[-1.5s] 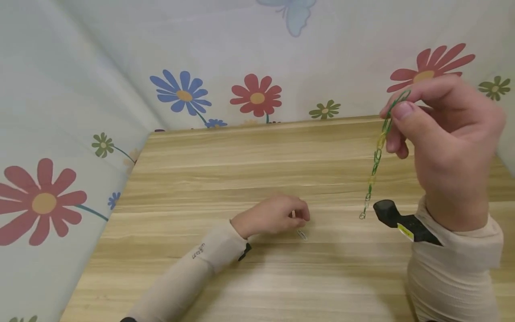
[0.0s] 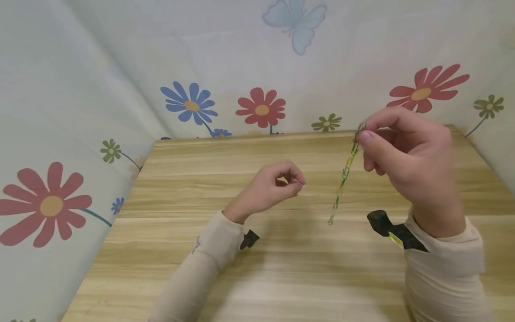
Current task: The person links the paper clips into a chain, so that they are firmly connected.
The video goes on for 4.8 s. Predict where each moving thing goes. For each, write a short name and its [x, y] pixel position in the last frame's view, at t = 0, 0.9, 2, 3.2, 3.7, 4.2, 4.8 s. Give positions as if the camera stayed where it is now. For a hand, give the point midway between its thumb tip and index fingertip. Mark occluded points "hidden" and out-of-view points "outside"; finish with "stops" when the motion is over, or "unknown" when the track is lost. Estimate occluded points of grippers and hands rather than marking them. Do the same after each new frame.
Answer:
green and yellow paper clip chain: [344, 177] [319, 185] [309, 190] [281, 195] [321, 192] [356, 155] [383, 131]
white paper clip: [303, 183] [289, 143] [299, 148] [288, 162] [329, 138] [409, 92] [466, 75]
left hand: [296, 185] [290, 137] [291, 151] [285, 151] [318, 156] [349, 183] [351, 197]
right hand: [357, 137] [320, 154] [307, 156] [295, 167] [328, 146] [397, 105] [450, 88]

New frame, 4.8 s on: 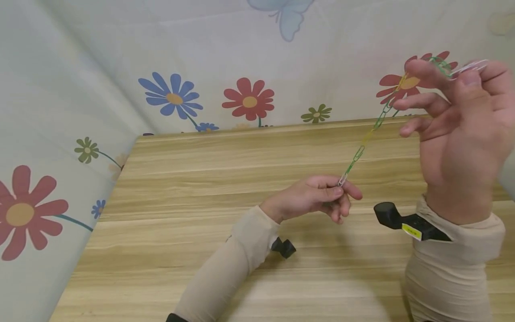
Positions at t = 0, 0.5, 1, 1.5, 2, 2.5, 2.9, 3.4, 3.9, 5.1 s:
green and yellow paper clip chain: [377, 126] [383, 117] [377, 125] [333, 165] [303, 178] [297, 180] [300, 180] [304, 181] [321, 180] [300, 188]
white paper clip: [469, 68] [493, 64] [488, 68] [366, 101] [313, 131] [308, 130] [308, 129] [304, 132] [303, 135] hidden
left hand: [344, 193] [322, 175] [284, 151] [275, 139] [271, 134] [269, 131] [267, 135] [267, 136] [266, 137] [270, 154]
right hand: [449, 81] [470, 75] [466, 74] [356, 105] [309, 131] [304, 133] [305, 133] [304, 134] [303, 135] [277, 159]

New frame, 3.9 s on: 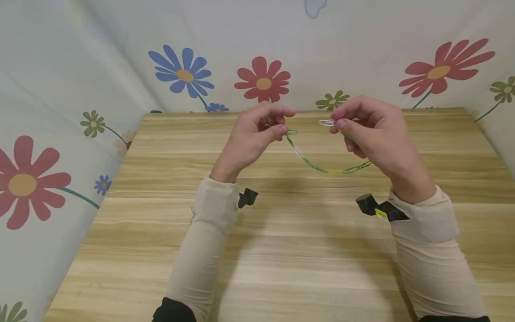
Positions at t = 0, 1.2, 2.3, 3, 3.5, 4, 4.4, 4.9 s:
green and yellow paper clip chain: [342, 172] [318, 179] [314, 165] [324, 171] [317, 162] [310, 140] [304, 135] [305, 134]
white paper clip: [327, 123] hidden [309, 134] [316, 134] [311, 133] [297, 116] [285, 112] [282, 111]
left hand: [285, 123] [288, 142] [295, 128] [294, 135] [290, 131] [264, 117] [256, 116] [259, 116]
right hand: [327, 123] [296, 147] [311, 135] [319, 133] [315, 137] [340, 118] [341, 114] [334, 120]

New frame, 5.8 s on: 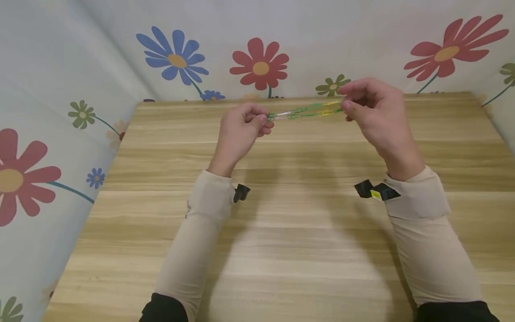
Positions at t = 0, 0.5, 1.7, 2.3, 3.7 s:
green and yellow paper clip chain: [306, 112] [288, 130] [284, 137] [291, 138] hidden
white paper clip: [282, 115] [269, 126] [267, 132] [274, 127] hidden
left hand: [263, 118] [253, 127] [254, 127] [263, 129] unknown
right hand: [330, 101] [308, 120] [299, 121] [308, 115] unknown

